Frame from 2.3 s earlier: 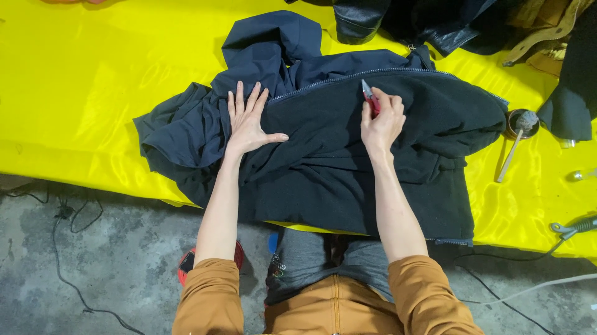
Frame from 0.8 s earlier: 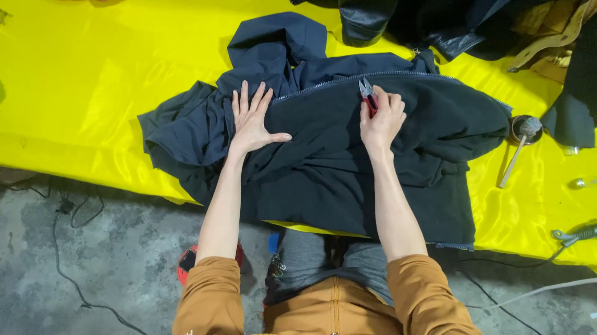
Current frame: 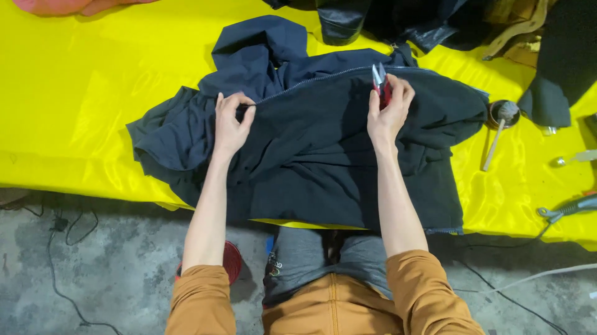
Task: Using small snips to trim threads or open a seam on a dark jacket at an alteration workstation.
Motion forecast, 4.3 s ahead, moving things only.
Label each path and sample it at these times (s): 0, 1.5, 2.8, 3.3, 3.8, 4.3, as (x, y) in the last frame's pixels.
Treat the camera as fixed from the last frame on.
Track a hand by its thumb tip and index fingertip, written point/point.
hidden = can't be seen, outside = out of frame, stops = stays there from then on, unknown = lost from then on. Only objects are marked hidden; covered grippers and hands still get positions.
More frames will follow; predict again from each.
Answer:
red-handled thread snips: (382, 84) (374, 88) (352, 118) (369, 117) (359, 115) (338, 120)
left hand: (255, 106)/(255, 104) (314, 143)/(292, 106) (293, 95)/(299, 108) (306, 113)/(299, 111) (305, 119)/(299, 114) (298, 102)/(297, 115)
right hand: (372, 89)/(386, 75) (369, 98)/(379, 79) (350, 128)/(358, 114) (366, 125)/(374, 112) (357, 127)/(364, 112) (335, 129)/(343, 113)

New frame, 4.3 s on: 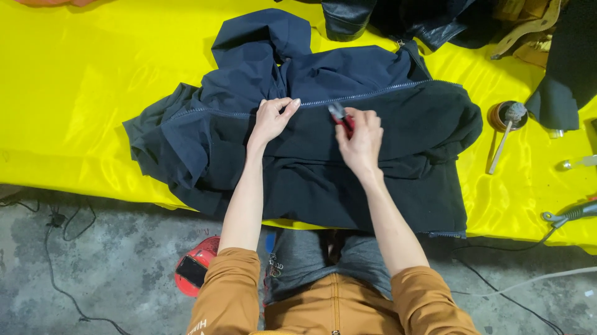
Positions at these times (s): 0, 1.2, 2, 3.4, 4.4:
red-handled thread snips: (341, 119) (308, 129) (307, 130) (349, 127) (391, 112)
left hand: (301, 101)/(299, 114) (281, 89)/(303, 109) (280, 87)/(303, 107) (307, 110)/(301, 114) (304, 107)/(300, 111)
right hand: (339, 129)/(347, 112) (306, 138)/(310, 121) (306, 138)/(312, 121) (346, 135)/(353, 122) (386, 122)/(397, 110)

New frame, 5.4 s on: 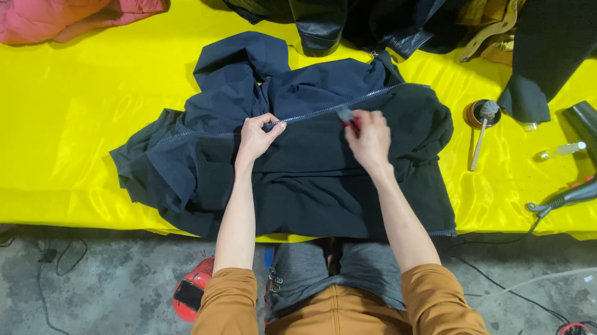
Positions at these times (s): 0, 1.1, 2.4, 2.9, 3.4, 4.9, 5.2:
red-handled thread snips: (350, 120) (341, 132) (374, 118) (339, 93) (348, 93) (329, 125) (353, 112)
left hand: (285, 123)/(284, 127) (286, 122)/(285, 123) (226, 148)/(220, 135) (332, 155)/(333, 149) (309, 114)/(305, 109) (306, 121)/(306, 110) (304, 121)/(306, 110)
right hand: (349, 131)/(354, 116) (337, 138)/(343, 125) (368, 126)/(375, 115) (335, 96)/(339, 87) (344, 95)/(348, 85) (325, 134)/(331, 117) (349, 125)/(358, 109)

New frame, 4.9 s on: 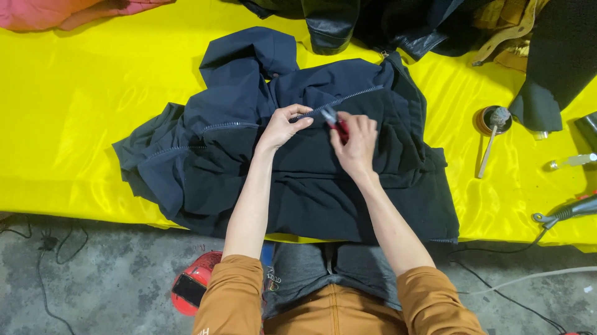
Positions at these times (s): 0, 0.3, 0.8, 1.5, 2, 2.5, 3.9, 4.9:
red-handled thread snips: (337, 124) (362, 112) (348, 113) (344, 119) (340, 119) (348, 112) (356, 110) (348, 113)
left hand: (313, 119)/(313, 108) (311, 119)/(314, 108) (314, 122)/(314, 112) (312, 122)/(312, 118) (310, 121)/(311, 116) (309, 119)/(312, 115) (337, 104)/(335, 97) (334, 110)/(332, 102)
right hand: (332, 133)/(339, 116) (357, 125)/(367, 109) (344, 125)/(350, 110) (342, 131)/(347, 114) (338, 130)/(341, 112) (343, 122)/(349, 105) (349, 118)/(360, 102) (344, 120)/(350, 104)

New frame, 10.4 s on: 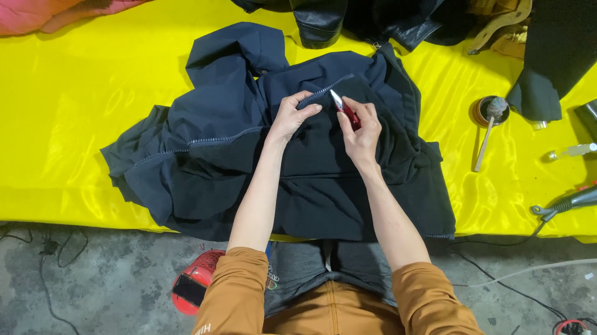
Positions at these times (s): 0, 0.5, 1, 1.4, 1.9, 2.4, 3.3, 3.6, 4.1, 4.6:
red-handled thread snips: (345, 109) (341, 110) (343, 107) (333, 112) (330, 114) (335, 114) (353, 104) (337, 111) (337, 112) (352, 105)
left hand: (323, 107)/(321, 99) (323, 107)/(320, 101) (324, 106)/(321, 100) (320, 110)/(320, 99) (319, 111)/(319, 97) (317, 117)/(318, 102) (319, 119)/(321, 102) (316, 116)/(321, 96) (312, 115)/(319, 97) (309, 115)/(317, 99)
right hand: (340, 113)/(345, 99) (337, 114)/(341, 100) (338, 111)/(343, 96) (328, 119)/(334, 100) (324, 121)/(331, 102) (331, 118)/(334, 102) (347, 109)/(354, 95) (333, 117)/(339, 101) (332, 117)/(339, 101) (346, 110)/(352, 95)

